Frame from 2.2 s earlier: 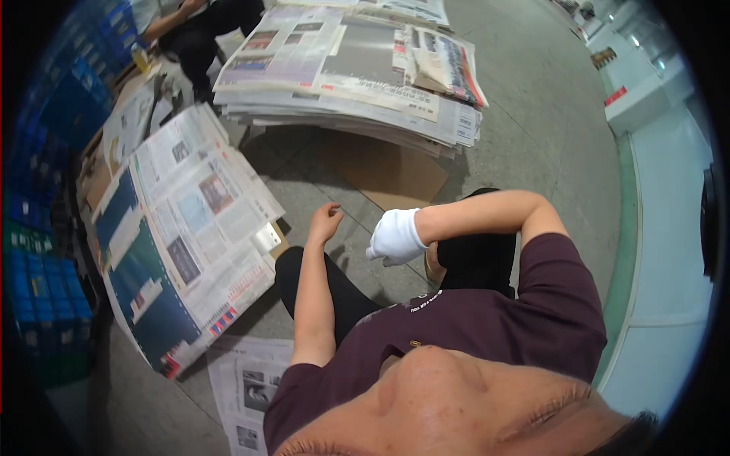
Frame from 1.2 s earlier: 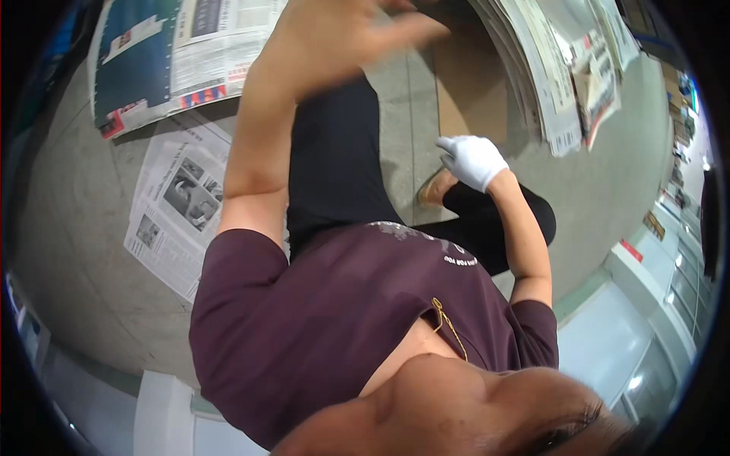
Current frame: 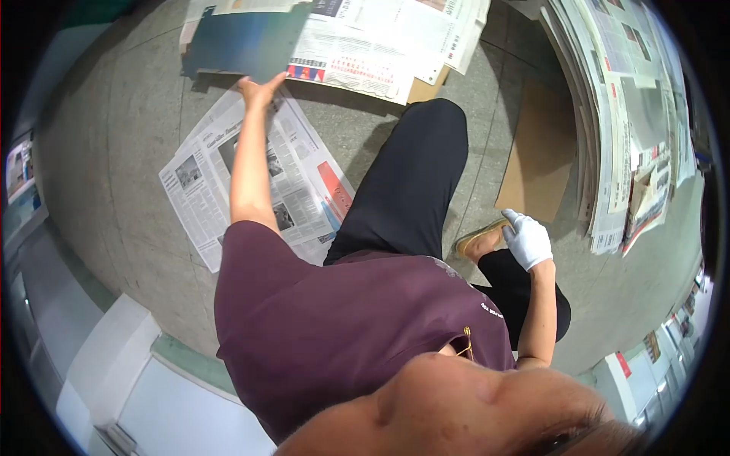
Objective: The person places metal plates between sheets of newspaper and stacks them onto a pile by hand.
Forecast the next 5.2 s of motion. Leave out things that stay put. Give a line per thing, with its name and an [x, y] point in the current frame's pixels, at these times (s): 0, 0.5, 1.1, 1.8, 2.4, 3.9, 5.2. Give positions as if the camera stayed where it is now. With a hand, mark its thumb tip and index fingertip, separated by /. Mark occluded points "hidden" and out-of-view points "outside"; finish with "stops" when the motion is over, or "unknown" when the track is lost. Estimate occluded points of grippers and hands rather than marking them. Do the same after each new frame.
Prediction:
notched metal plate with holes: [245, 41] [246, 44] [557, 91] [610, 122] [617, 145] [500, 102] [488, 85]
left hand: [282, 74]/[254, 76] [258, 65]/[263, 65] [511, 179]/[511, 171] [551, 202]/[547, 192] [545, 107]/[542, 88] [468, 93]/[480, 80] [464, 81]/[468, 67]
right hand: [509, 229]/[509, 214] [511, 229]/[509, 212] [577, 212]/[559, 176] [581, 210]/[575, 190] [590, 203]/[587, 187] [579, 208]/[594, 179] [555, 214]/[553, 211]

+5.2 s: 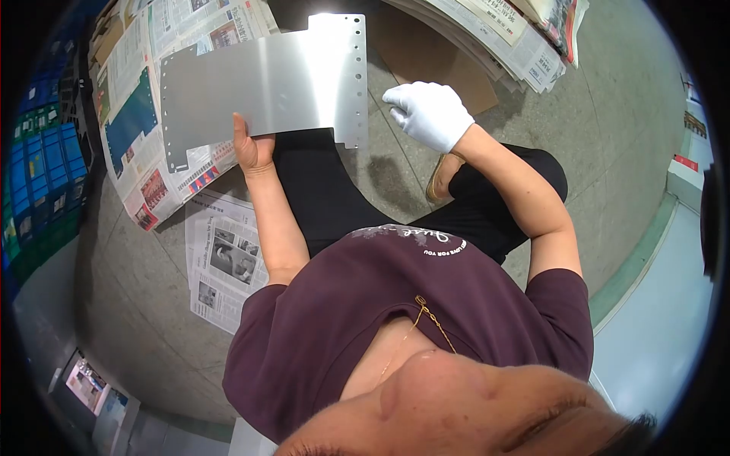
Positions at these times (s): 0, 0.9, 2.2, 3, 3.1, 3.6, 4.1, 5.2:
notched metal plate with holes: [265, 88] [264, 29] outside outside stops
left hand: [235, 114]/[241, 95] [296, 69]/[293, 32] [363, 139]/[358, 127] [363, 144]/[361, 130] [362, 145]/[360, 131] [362, 147]/[360, 132] [360, 146]/[357, 128] [328, 137]/[321, 119]
right hand: [400, 109]/[400, 108] [412, 84]/[401, 67] [572, 37]/[567, 29] [560, 42]/[561, 36] [561, 41]/[561, 36] [562, 34]/[561, 32] [558, 36]/[556, 34] [287, 117]/[281, 113]

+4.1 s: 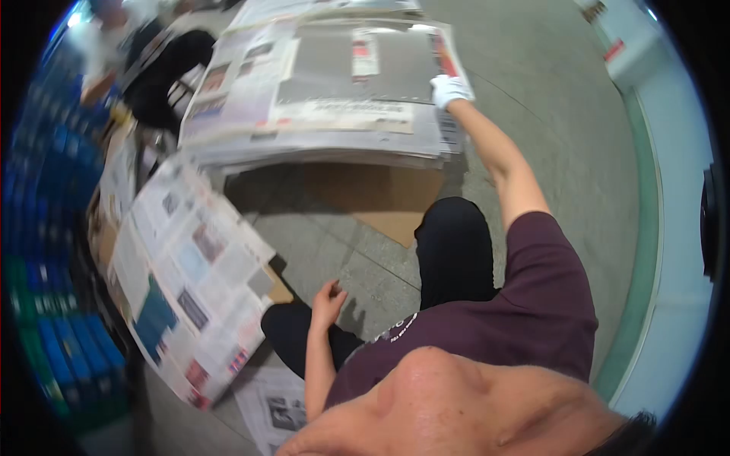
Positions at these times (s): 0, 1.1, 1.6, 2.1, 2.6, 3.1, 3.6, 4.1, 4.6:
notched metal plate with holes: [154, 319] [154, 319] [154, 319] [154, 319] [154, 319] [157, 320] [159, 319] [184, 310] [202, 317]
left hand: [345, 294]/[337, 280] [314, 301]/[302, 288] [291, 302]/[285, 296] [192, 336]/[187, 331] [195, 343]/[186, 348] [177, 310]/[164, 326] [173, 309]/[159, 322] [206, 308]/[186, 320] [220, 323]/[212, 338]
right hand: [439, 88]/[438, 86] [268, 306]/[265, 303] [253, 259]/[254, 260] [259, 260]/[260, 261] [249, 250]/[239, 247] [249, 257]/[240, 258] [248, 254]/[242, 256] [237, 280]/[236, 278] [217, 293]/[215, 294]

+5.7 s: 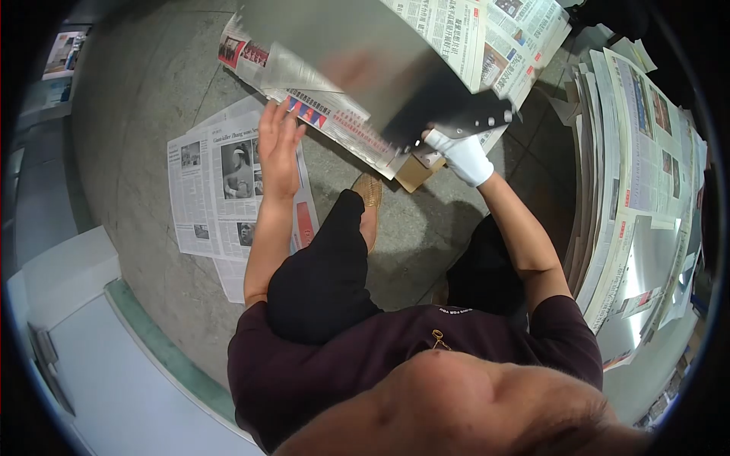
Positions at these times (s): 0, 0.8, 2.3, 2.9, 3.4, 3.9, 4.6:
notched metal plate with holes: [371, 63] [333, 91] [322, 96] [314, 94] [334, 86] outside [685, 189]
left hand: [290, 119]/[274, 102] [327, 132]/[327, 108] [312, 128]/[313, 109] [308, 131]/[306, 110] [308, 125]/[303, 111] [458, 106]/[450, 46] [630, 341]/[674, 330]
right hand: [426, 133]/[427, 130] [453, 113]/[453, 89] [460, 121]/[451, 108] [454, 123]/[446, 110] [417, 175]/[425, 130] [477, 170]/[496, 139] [661, 203]/[668, 194]

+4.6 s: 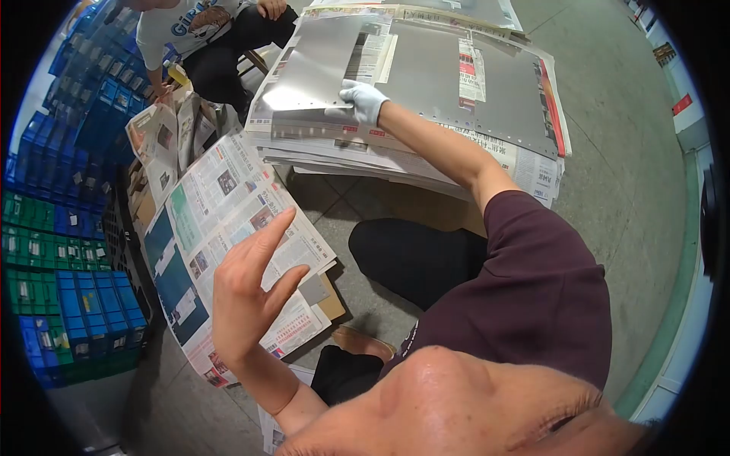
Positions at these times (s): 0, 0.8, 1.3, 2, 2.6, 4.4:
notched metal plate with holes: [319, 63] [324, 64] [322, 75] [304, 99] [304, 99] hidden
newspaper sheet with green picture: [237, 213] [237, 213] [237, 213] [245, 255] [238, 263] [376, 114]
left hand: [305, 269]/[290, 213] [248, 305]/[223, 253] [122, 368]/[99, 357] [243, 353]/[250, 356] [232, 355]/[252, 355] [237, 158]/[254, 146]
right hand: [338, 95]/[330, 85] [346, 107]/[357, 100] [341, 94]/[345, 89] [309, 246]/[316, 236] [276, 280]/[270, 285] [535, 104]/[540, 91]

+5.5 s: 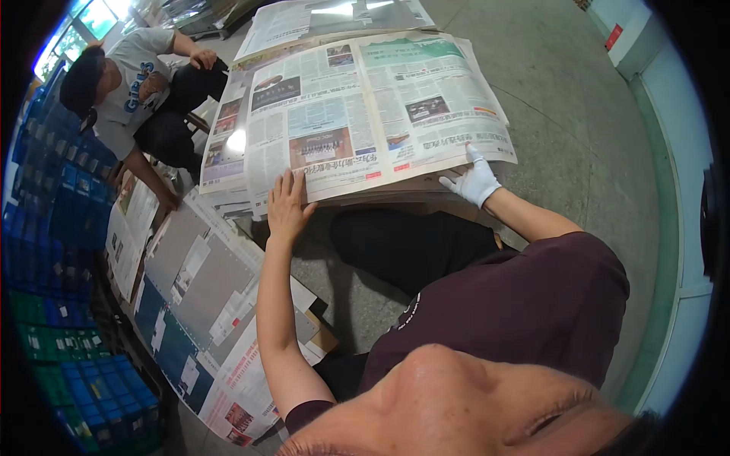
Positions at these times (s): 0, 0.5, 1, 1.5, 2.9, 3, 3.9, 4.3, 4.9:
newspaper sheet with green picture: [371, 108] [392, 108] [397, 117] [415, 128] [315, 235] stops
newspaper sheet with red headline: [245, 382] [245, 382] [245, 382] [245, 382] [245, 382] [283, 371] [280, 410] [258, 431] [291, 282]
left hand: [312, 205]/[299, 174] [299, 200]/[301, 181] [305, 205]/[296, 184] [322, 217]/[314, 184] [266, 384]/[252, 402] [286, 398]/[286, 415] [282, 415]/[280, 413] [282, 407]/[262, 409] [290, 395]/[272, 364]
right hand: [468, 146]/[455, 148] [479, 162]/[478, 164] [474, 166]/[463, 165] [469, 171]/[459, 170] [385, 256]/[377, 258] [376, 271]/[370, 274] [354, 326]/[347, 322] [327, 371]/[305, 384] [354, 204]/[324, 209]

